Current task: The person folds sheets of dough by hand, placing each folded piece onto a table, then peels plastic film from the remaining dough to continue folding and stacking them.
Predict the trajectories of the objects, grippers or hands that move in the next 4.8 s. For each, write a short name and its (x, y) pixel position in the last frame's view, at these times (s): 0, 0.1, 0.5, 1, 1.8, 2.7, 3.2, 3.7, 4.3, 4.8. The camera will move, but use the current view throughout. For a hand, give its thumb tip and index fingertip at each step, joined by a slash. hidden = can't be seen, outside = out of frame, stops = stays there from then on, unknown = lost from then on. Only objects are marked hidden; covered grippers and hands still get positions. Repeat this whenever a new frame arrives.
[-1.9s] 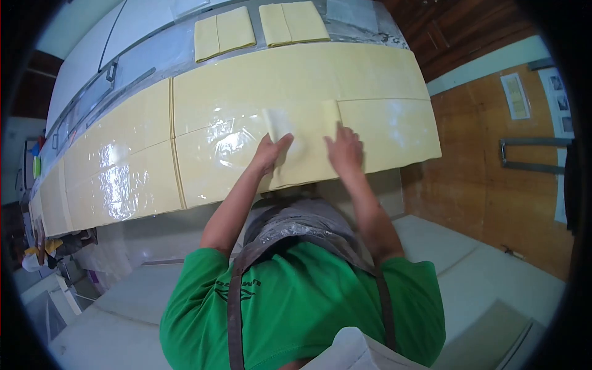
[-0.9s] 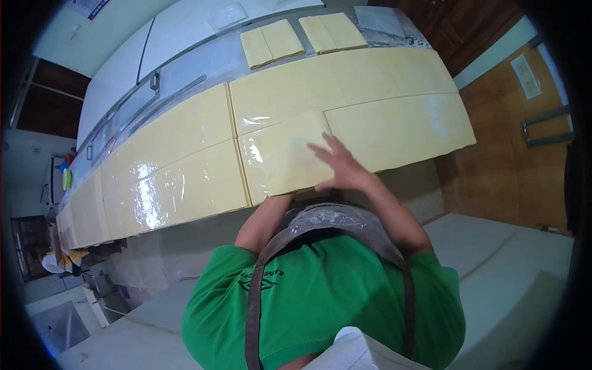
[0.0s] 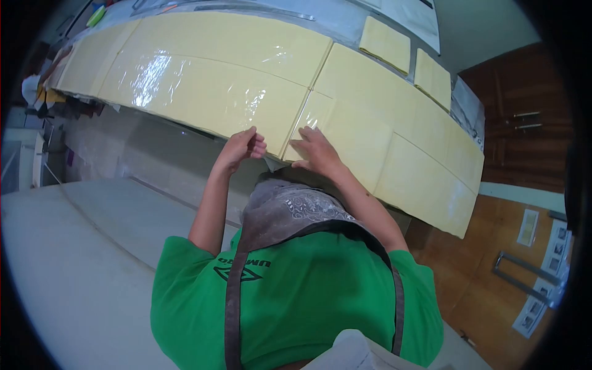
yellow dough sheet: (344, 143) (347, 144) (349, 138) (359, 152) (364, 149) (383, 47) (388, 44) stops
yellow dough sheet: (407, 111) (407, 111) (407, 111) (407, 111) (407, 111) (407, 111) (388, 133) (411, 126) (420, 137) (425, 125)
left hand: (253, 122)/(262, 135) (261, 131)/(265, 149) (326, 127)/(319, 121) (367, 152)/(369, 125) (365, 137)/(356, 133) (379, 30)/(368, 21) (402, 108)/(404, 94) (458, 148)/(456, 140) (461, 154)/(463, 143) (442, 98)/(439, 106)
right hand: (297, 161)/(294, 140) (299, 159)/(296, 143) (353, 152)/(356, 146) (385, 157)/(394, 150) (392, 154)/(394, 159) (413, 68)/(418, 70) (482, 173)/(484, 180) (484, 174)/(483, 173) (467, 157)/(469, 159) (460, 125)/(462, 124)

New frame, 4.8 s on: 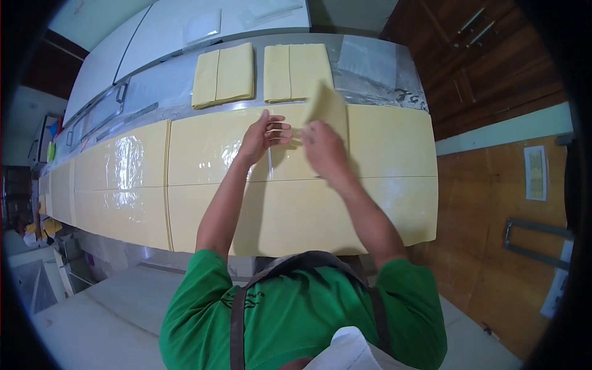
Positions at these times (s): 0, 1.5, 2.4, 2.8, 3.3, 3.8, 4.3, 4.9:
yellow dough sheet: (310, 134) (205, 152) (204, 148) (215, 147) (222, 147) (248, 106) (296, 71) (296, 71)
clear plastic film: hidden hidden hidden hidden hidden hidden (164, 80) (152, 96)
left hand: (271, 111)/(285, 117) (182, 174)/(178, 155) (173, 148)/(174, 155) (197, 143)/(191, 125) (208, 148)/(192, 142) (226, 97)/(226, 97) (244, 59)/(239, 58) (156, 88)/(156, 90)
right hand: (310, 130)/(320, 123) (226, 192)/(220, 171) (177, 173)/(176, 169) (242, 154)/(246, 148) (238, 134)/(257, 130) (269, 96)/(279, 100) (337, 76)/(341, 74) (292, 137)/(295, 134)

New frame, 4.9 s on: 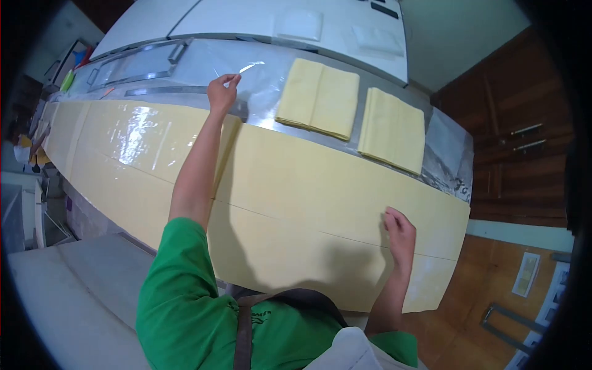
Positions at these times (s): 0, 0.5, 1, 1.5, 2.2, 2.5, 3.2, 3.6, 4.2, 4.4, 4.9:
clear plastic film: (239, 83) (205, 84) (260, 142) (350, 199) (329, 185) (328, 183) (328, 183) (331, 183) (326, 188) (338, 188) (348, 165)
clear plastic film: hidden hidden hidden hidden hidden hidden hidden hidden (286, 190) (383, 195) (465, 281)
left hand: (239, 73)/(236, 74) (206, 106)/(198, 98) (228, 109)/(248, 115) (234, 182)/(231, 174) (223, 187)/(218, 179) (221, 191)/(218, 183) (232, 190)/(230, 187) (232, 187)/(229, 185) (229, 186)/(232, 175) (251, 190)/(238, 183) (420, 274)/(437, 243)
right hand: (390, 212)/(389, 207) (222, 59)/(230, 69) (324, 166)/(323, 167) (442, 221)/(450, 222) unknown

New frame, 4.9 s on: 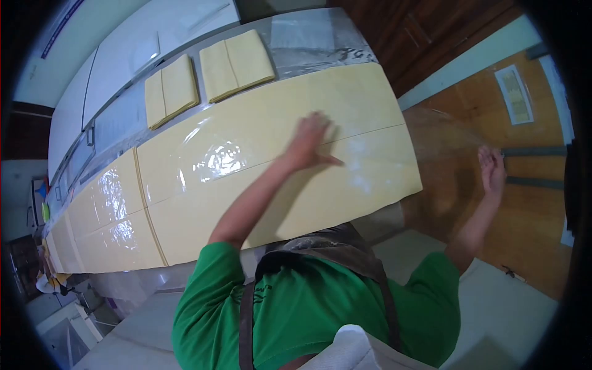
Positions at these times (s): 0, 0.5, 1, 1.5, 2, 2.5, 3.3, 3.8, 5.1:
yellow dough sheet: (305, 192) (305, 192) (305, 192) (305, 192) (305, 192) (286, 178) (313, 176) (312, 180) (218, 206)
clear plastic film: (426, 139) (432, 229) (270, 204) (224, 216) (212, 222) (216, 186) stops
left hand: (333, 160)/(326, 117) (349, 216)/(346, 216) (178, 217)/(176, 211) (155, 223)/(147, 220) (185, 232)/(170, 223) (255, 220)/(236, 205) (329, 196)/(311, 180) (288, 197)/(285, 189) (185, 226)/(200, 219)
right hand: (494, 151)/(489, 146) (535, 246)/(539, 239) (377, 159)/(381, 151) (305, 170)/(313, 150) (246, 230)/(238, 213) (409, 165)/(418, 159) (362, 182)/(371, 166) (352, 177)/(359, 173) (178, 248)/(178, 231)

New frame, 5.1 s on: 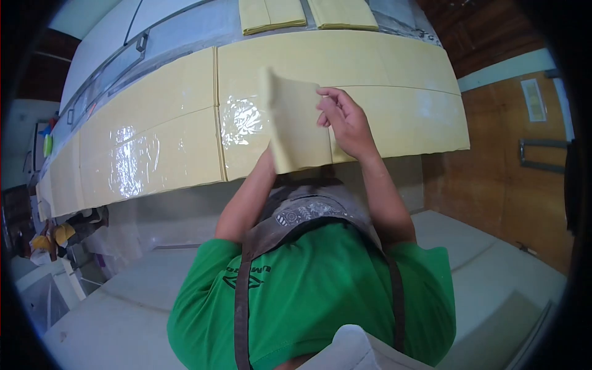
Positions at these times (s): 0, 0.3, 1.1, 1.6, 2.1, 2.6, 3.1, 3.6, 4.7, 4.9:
yellow dough sheet: (298, 125) (282, 131) (277, 137) (276, 134) (281, 131) (293, 131) (297, 130) (280, 56) (271, 7) (271, 7)
yellow dough sheet: (338, 58) (338, 58) (338, 58) (338, 58) (338, 58) (338, 58) (338, 58) (338, 58) (338, 58) (347, 72)
clear plastic film: (246, 134) (246, 134) (231, 139) (231, 139) (238, 123) hidden hidden hidden hidden hidden
left hand: (296, 112)/(312, 111) (266, 117)/(279, 108) (202, 171)/(215, 185) (216, 159)/(223, 182) (244, 132)/(238, 134) (287, 126)/(271, 102) (275, 126)/(256, 124) (255, 51)/(251, 55) (341, 48)/(334, 38) (398, 63)/(394, 53)
right hand: (318, 112)/(317, 98) (319, 165)/(302, 137) (238, 177)/(234, 167) (235, 172)/(233, 164) (325, 166)/(307, 149) (317, 134)/(317, 114) (316, 124)/(329, 125) (306, 42)/(308, 43) (445, 69)/(451, 75) (453, 77)/(456, 80)

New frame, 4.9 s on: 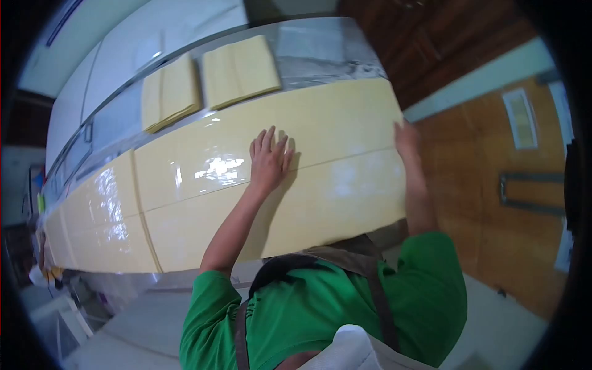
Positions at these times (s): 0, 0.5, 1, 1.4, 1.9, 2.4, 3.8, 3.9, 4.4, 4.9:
yellow dough sheet: (273, 132) (315, 123) (302, 130) (249, 137) (228, 147) (171, 167) (184, 161) (182, 162) (187, 160) (194, 158)
clear plastic film: (254, 139) (254, 139) (254, 139) (254, 139) (254, 139) (254, 139) (151, 171) (148, 167) hidden hidden
left hand: (288, 148)/(283, 134) (306, 108)/(308, 113) (306, 132)/(297, 114) (200, 128)/(216, 128) (211, 168)/(201, 156) (148, 163)/(158, 151) (144, 179)/(140, 181) (140, 179)/(139, 179) (163, 168)/(153, 153) (162, 161)/(159, 164)
right hand: (395, 121)/(402, 122) (333, 124)/(339, 117) (340, 118)/(350, 114) (226, 137)/(237, 128) (258, 133)/(270, 127) (165, 186)/(162, 161) (161, 209)/(152, 192) (159, 207)/(153, 188) (188, 163)/(196, 143) (185, 155)/(198, 151)

